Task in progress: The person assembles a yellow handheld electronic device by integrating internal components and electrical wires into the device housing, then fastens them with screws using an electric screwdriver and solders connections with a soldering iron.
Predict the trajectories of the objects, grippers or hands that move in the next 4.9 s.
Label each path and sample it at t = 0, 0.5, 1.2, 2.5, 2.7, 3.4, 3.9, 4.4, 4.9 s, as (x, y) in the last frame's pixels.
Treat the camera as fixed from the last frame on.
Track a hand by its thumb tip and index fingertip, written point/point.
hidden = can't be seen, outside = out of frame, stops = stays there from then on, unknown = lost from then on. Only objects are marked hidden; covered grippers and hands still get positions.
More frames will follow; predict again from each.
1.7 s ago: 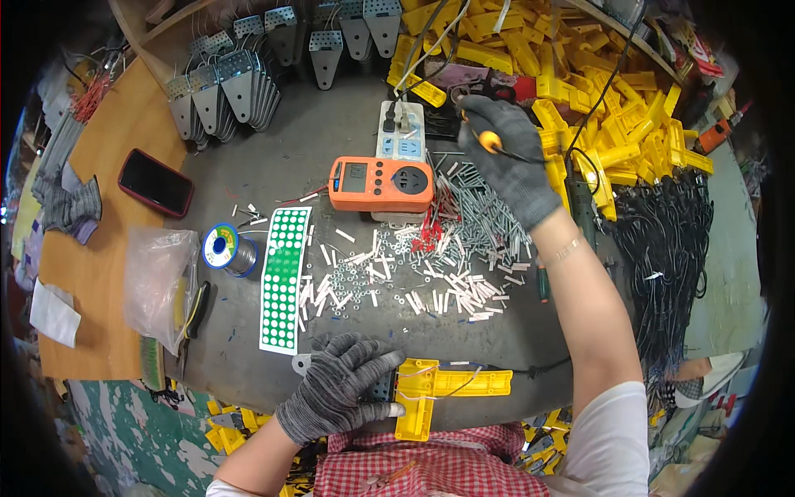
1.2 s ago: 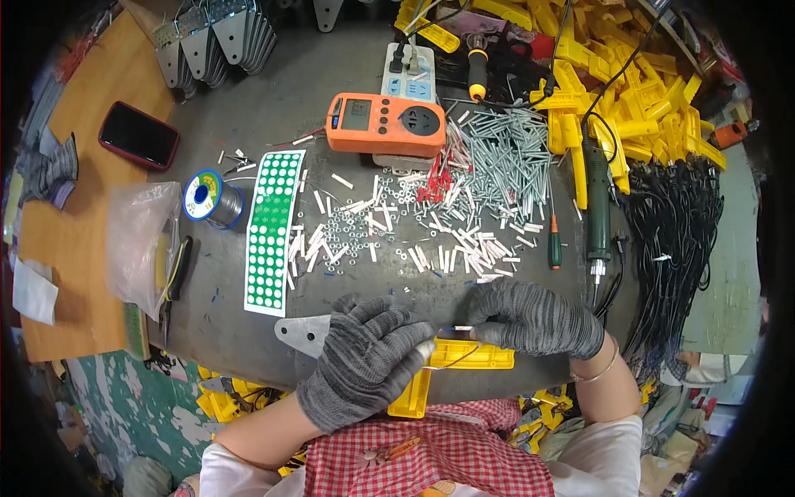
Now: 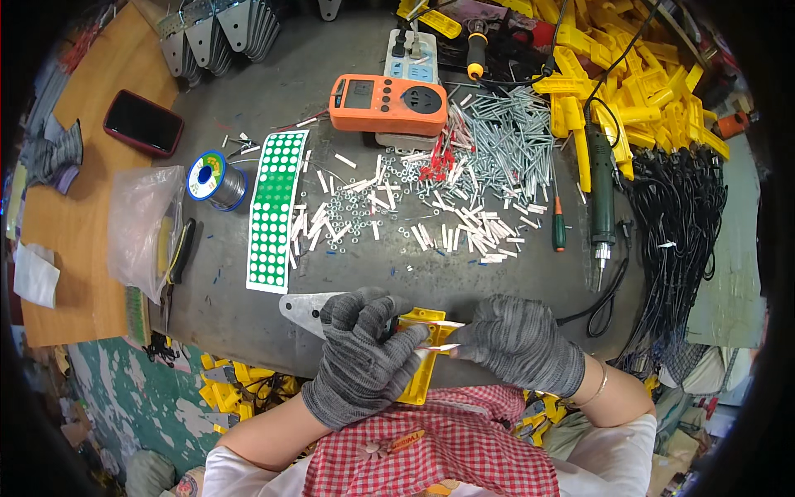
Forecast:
yellow device housing with metal heating plate: (426, 335) (427, 330) (429, 322) (418, 331) (418, 331) (418, 331) (418, 331) (455, 325) (452, 319)
black power cord with plug: (604, 304) (604, 301) (605, 303) (614, 303) (626, 290) (665, 315) (590, 306) (613, 303) (598, 316)
small white insulating sleeve: (450, 324) (450, 324) hidden (451, 307) (456, 311) (476, 330) hidden hidden hidden
left hand: (416, 354)/(416, 335) (419, 368)/(430, 348) (418, 376)/(433, 357) (461, 420)/(470, 379) (545, 374)/(519, 326) (417, 346)/(405, 273) (477, 325)/(474, 272) (460, 335)/(460, 328) (449, 357)/(459, 339)
right hand: (464, 355)/(460, 336) (447, 318)/(436, 297) (451, 334)/(436, 298) (467, 359)/(472, 342) (417, 298)/(423, 300) (512, 291)/(490, 277) (553, 321)/(550, 305) (535, 321)/(530, 315) (489, 335)/(489, 319)

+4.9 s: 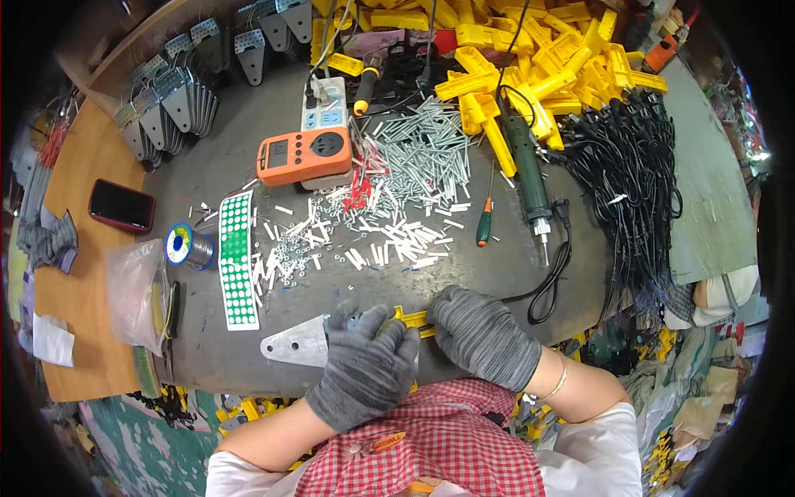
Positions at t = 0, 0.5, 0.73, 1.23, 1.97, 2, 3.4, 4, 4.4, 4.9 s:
yellow device housing with metal heating plate: (400, 324) (370, 326) (371, 329) (380, 329) (352, 330) (354, 327) (352, 336) stops
yellow T-shaped housing cover: (489, 122) (489, 122) (489, 122) (479, 157) (389, 335) (389, 334) (386, 332) stops
left hand: (406, 358)/(411, 341) (390, 387)/(400, 364) (394, 384)/(392, 365) (401, 386)/(397, 368) (365, 390)/(361, 356) (368, 380)/(358, 342) (342, 236)/(329, 234) (342, 233)/(327, 229) (337, 231)/(329, 225) (376, 413)/(365, 396)
right hand: (441, 331)/(437, 317) (371, 321)/(388, 306) (409, 227)/(424, 207) (493, 182)/(504, 156) (421, 342)/(409, 306) (422, 343)/(409, 307) (363, 240)/(364, 230) (376, 306)/(375, 299) (419, 401)/(415, 390) (417, 404)/(408, 395)

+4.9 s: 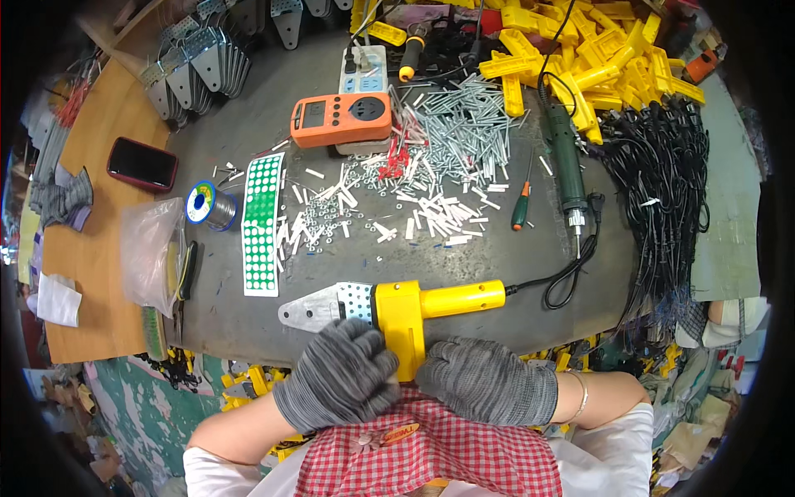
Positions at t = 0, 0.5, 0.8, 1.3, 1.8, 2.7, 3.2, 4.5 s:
yellow device housing with metal heating plate: (375, 307) (377, 309) (421, 368) (387, 314) (386, 323) (366, 313) (393, 335) (401, 332)
yellow T-shaped housing cover: (410, 309) (412, 309) (460, 302) (416, 311) (412, 319) (403, 312) (408, 340) (415, 333)
left hand: (393, 393)/(385, 374) (395, 388)/(388, 375) (442, 341)/(458, 317) (472, 226)/(473, 219) (479, 287)/(478, 276) (438, 203)/(421, 190) (440, 298)/(472, 283) (426, 282)/(429, 261)
right hand: (435, 387)/(427, 377) (432, 381)/(428, 367) (533, 224)/(537, 216) (495, 322)/(495, 310) (484, 318)/(487, 307) (495, 213)/(488, 195) (460, 344)/(455, 316) (437, 356)/(443, 322)

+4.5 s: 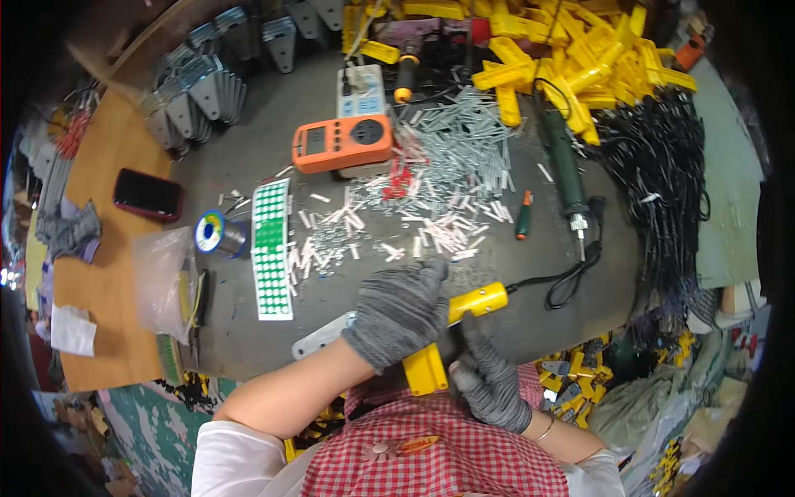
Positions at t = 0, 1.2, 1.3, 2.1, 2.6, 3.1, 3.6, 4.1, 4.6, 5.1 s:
yellow device housing with metal heating plate: (415, 348) (387, 327) (386, 327) (388, 327) (388, 328) (386, 327) (394, 318) (396, 315) (404, 313) (406, 319)
yellow T-shaped housing cover: (429, 348) (493, 302) (490, 304) (493, 299) (493, 299) (490, 299) (495, 288) (491, 283) (496, 284) (434, 307)
dark green electric screwdriver: (565, 171) (616, 286) (608, 293) (608, 315) (601, 317) (598, 311) (557, 434) (557, 466) (552, 440) (570, 382)
left hand: (436, 298)/(438, 278) (486, 322)/(475, 288) (488, 319)/(469, 294) (481, 327)/(470, 302) (482, 322)/(475, 286) (482, 323)/(472, 289) (475, 319)/(479, 276) (471, 309)/(469, 271) (479, 310)/(478, 272) (488, 358)/(492, 333)
right hand: (451, 369)/(455, 335) (514, 309)/(534, 254) (503, 317)/(520, 265) (560, 306)/(508, 302) (505, 331)/(513, 322) (487, 328)/(510, 300) (454, 431)/(451, 410) (447, 436)/(426, 426) (461, 440)/(436, 431) (459, 428)/(472, 386)

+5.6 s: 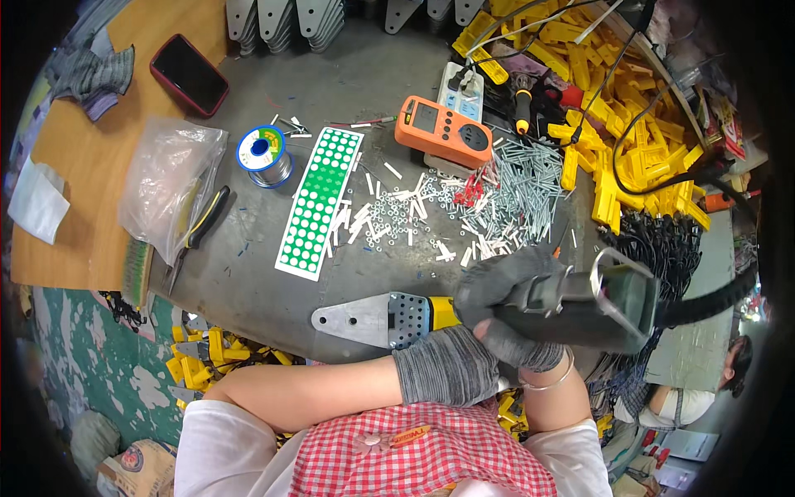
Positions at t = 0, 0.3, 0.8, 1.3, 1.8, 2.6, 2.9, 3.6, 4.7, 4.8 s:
yellow device housing with metal heating plate: (430, 316) (430, 315) (430, 315) (415, 323) (409, 323) (408, 324) (404, 325) (399, 320) (401, 316) (392, 315)
yellow T-shaped housing cover: (445, 313) (459, 318) (459, 318) (444, 328) (438, 329) (435, 329) (434, 330) (430, 327) (429, 324) (421, 324)
dark green electric screwdriver: (569, 311) (614, 298) (566, 296) (555, 296) (554, 298) (557, 300) (566, 317) (555, 329) stops
left hand: (501, 377)/(504, 367) (470, 379)/(464, 361) (428, 255)/(421, 234) (389, 315)/(393, 308) (390, 319)/(390, 311) (396, 327)/(398, 319) (368, 260)/(374, 242) (381, 336)/(386, 333) (395, 345)/(389, 341) (384, 344)/(378, 342)
right hand: (462, 329)/(480, 298) (576, 333)/(580, 253) (596, 279)/(587, 277) (586, 281)/(576, 281) (587, 284)/(579, 289) (590, 288)/(579, 279) (602, 304)/(591, 294) (591, 322)/(580, 306) (586, 321)/(572, 321) (580, 322)/(564, 326)

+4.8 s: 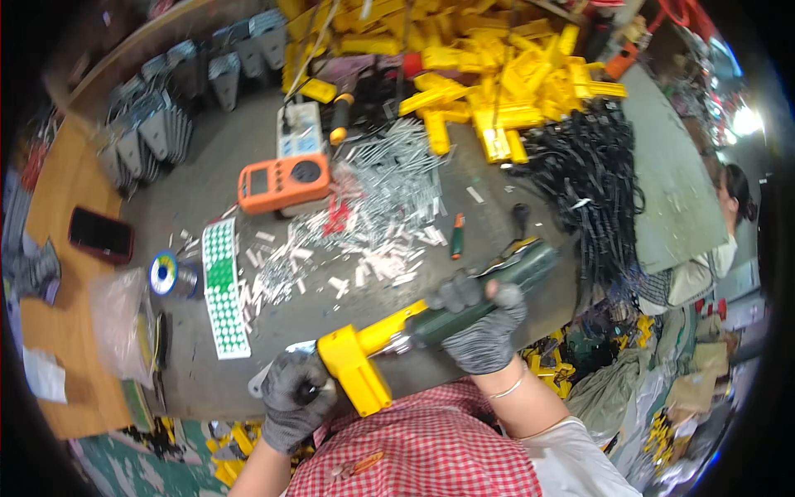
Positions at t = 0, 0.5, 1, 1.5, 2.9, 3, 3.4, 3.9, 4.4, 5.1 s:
yellow device housing with metal heating plate: (323, 354) (332, 350) (284, 371) (272, 368) (272, 371) (272, 371) (272, 371) (272, 371) (272, 371) (253, 405)
yellow T-shaped housing cover: (355, 350) (362, 342) (316, 346) (275, 340) (274, 346) (274, 346) (274, 346) (274, 346) (274, 346) (260, 392)
black power cord with plug: (519, 234) (519, 234) (468, 207) (254, 164) (259, 162) (256, 162) (226, 169) (226, 169) (226, 169) (280, 235)
dark green electric screwdriver: (475, 302) (565, 216) (553, 247) stops
sheet of green round stickers: (224, 290) (224, 290) (224, 290) (224, 290) (211, 266) (212, 267) (204, 266) (195, 275) (193, 274) (199, 275)
left hand: (329, 382)/(318, 382) (380, 406)/(404, 395) (300, 384)/(313, 338) (226, 346)/(229, 319) (226, 308)/(222, 288) (229, 309)/(225, 289) (222, 304)/(222, 287) (224, 303)/(219, 291) (218, 302)/(201, 277) (261, 413)/(230, 360)
right hand: (499, 281)/(484, 294) (559, 236)/(575, 208) (504, 228)/(499, 217) (324, 158)/(322, 150) (320, 161)/(323, 146) (319, 160)/(323, 145) (234, 293)/(223, 282) (231, 295)/(223, 281) (246, 342)/(235, 333) (325, 216)/(308, 198)

